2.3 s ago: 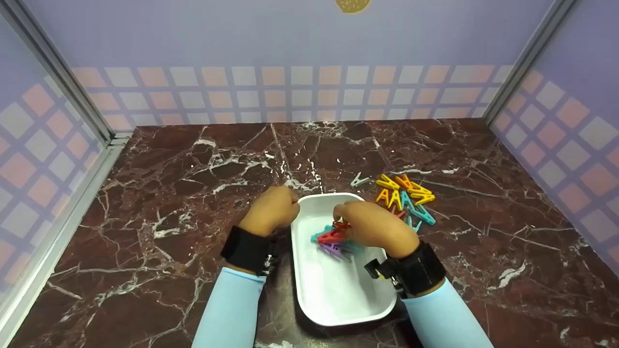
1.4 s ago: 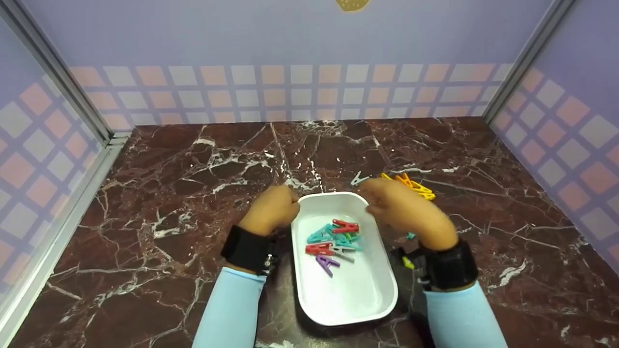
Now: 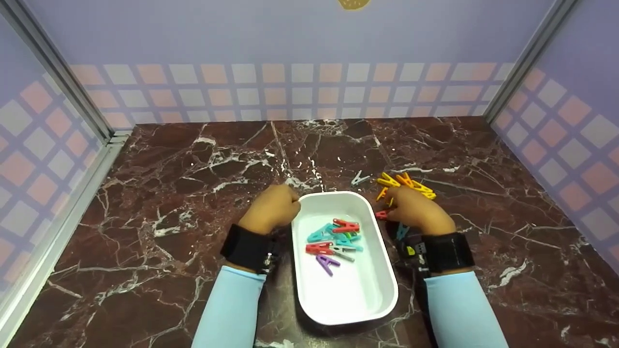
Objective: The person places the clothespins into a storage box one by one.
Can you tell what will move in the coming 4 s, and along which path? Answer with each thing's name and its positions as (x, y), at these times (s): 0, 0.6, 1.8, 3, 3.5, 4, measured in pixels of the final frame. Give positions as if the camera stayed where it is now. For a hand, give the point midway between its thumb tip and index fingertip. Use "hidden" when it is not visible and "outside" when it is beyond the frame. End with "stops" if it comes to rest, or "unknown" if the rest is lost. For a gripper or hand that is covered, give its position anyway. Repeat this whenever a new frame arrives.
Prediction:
white plastic storage box: (344, 257) (344, 257) (337, 243) (350, 239) stops
red clothespin: (383, 215) (382, 214) (379, 210) (382, 200) (351, 213) (342, 228)
left hand: (290, 203) (294, 204) (290, 194) (301, 197) stops
right hand: (383, 207) (377, 207) (378, 209) (376, 200) (351, 213) (340, 225)

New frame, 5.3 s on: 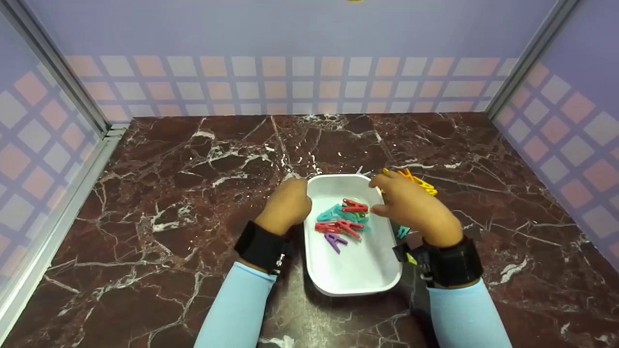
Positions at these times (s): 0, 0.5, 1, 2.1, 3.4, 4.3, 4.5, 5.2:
yellow clothespin: (400, 197) (400, 197) (398, 196) (389, 199) (373, 192) (348, 214) (350, 217) (356, 221)
right hand: (367, 195) (394, 191) (396, 200) (386, 200) (371, 193) (348, 213) (348, 213) (359, 193)

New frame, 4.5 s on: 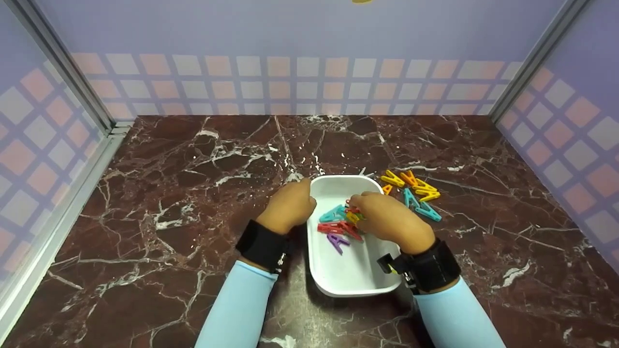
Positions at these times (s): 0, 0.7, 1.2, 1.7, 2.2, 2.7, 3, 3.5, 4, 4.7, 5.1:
yellow clothespin: (353, 217) (364, 227) stops
teal clothespin: (410, 198) (410, 198) (410, 198) (410, 198) (410, 195) (399, 198) (396, 188) (378, 192) (364, 194) (350, 211) (343, 218)
right hand: (351, 213) (362, 194) (376, 187) (406, 197) (410, 200) (400, 202) (396, 190) (376, 191) (361, 196) (348, 213) (343, 221)

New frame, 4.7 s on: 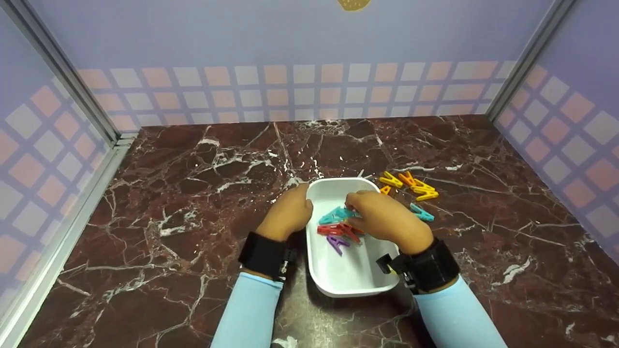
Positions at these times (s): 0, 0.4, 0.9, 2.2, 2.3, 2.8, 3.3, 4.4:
teal clothespin: (347, 213) (341, 219) (342, 220) (347, 228) stops
teal clothespin: (422, 213) (422, 213) (422, 213) hidden hidden hidden hidden (351, 208)
right hand: (346, 214) (342, 222) (339, 220) (390, 190) (396, 194) (409, 209) (406, 207) (342, 209)

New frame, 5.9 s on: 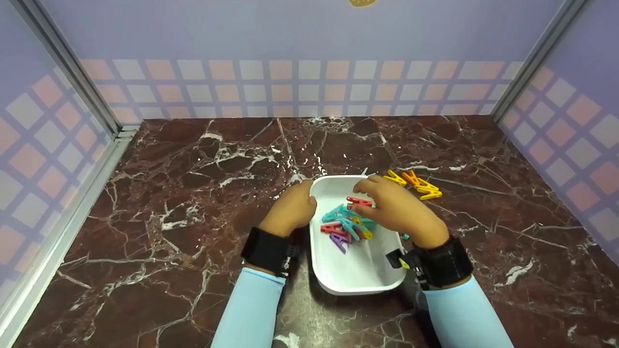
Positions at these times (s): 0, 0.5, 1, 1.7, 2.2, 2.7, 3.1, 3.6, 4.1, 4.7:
teal clothespin: (405, 236) (405, 236) (405, 236) (405, 236) (413, 227) (418, 229) (418, 228) hidden hidden (361, 208)
right hand: (349, 198) (377, 189) (404, 199) (404, 217) (401, 211) (393, 216) (396, 217) (400, 207) (391, 199) (352, 209)

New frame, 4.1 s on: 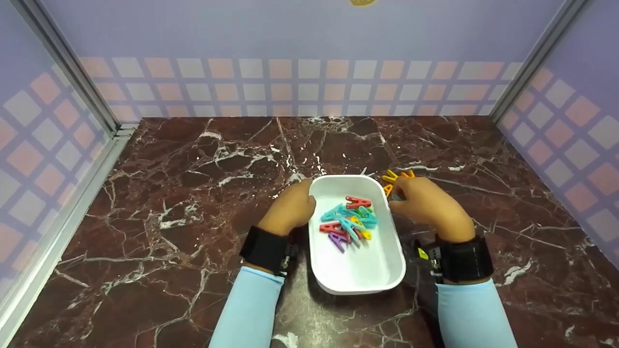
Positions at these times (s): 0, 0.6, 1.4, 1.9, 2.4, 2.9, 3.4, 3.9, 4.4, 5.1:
teal clothespin: hidden (360, 207) (350, 214) (375, 238) stops
orange clothespin: (388, 190) (388, 190) (388, 190) (388, 190) (388, 190) (388, 190) (389, 197) (393, 202) (393, 197) (393, 188)
right hand: (390, 199) (352, 209) (344, 215) (345, 212) (360, 192) (391, 186) (375, 191) (380, 198) (382, 203) (386, 190)

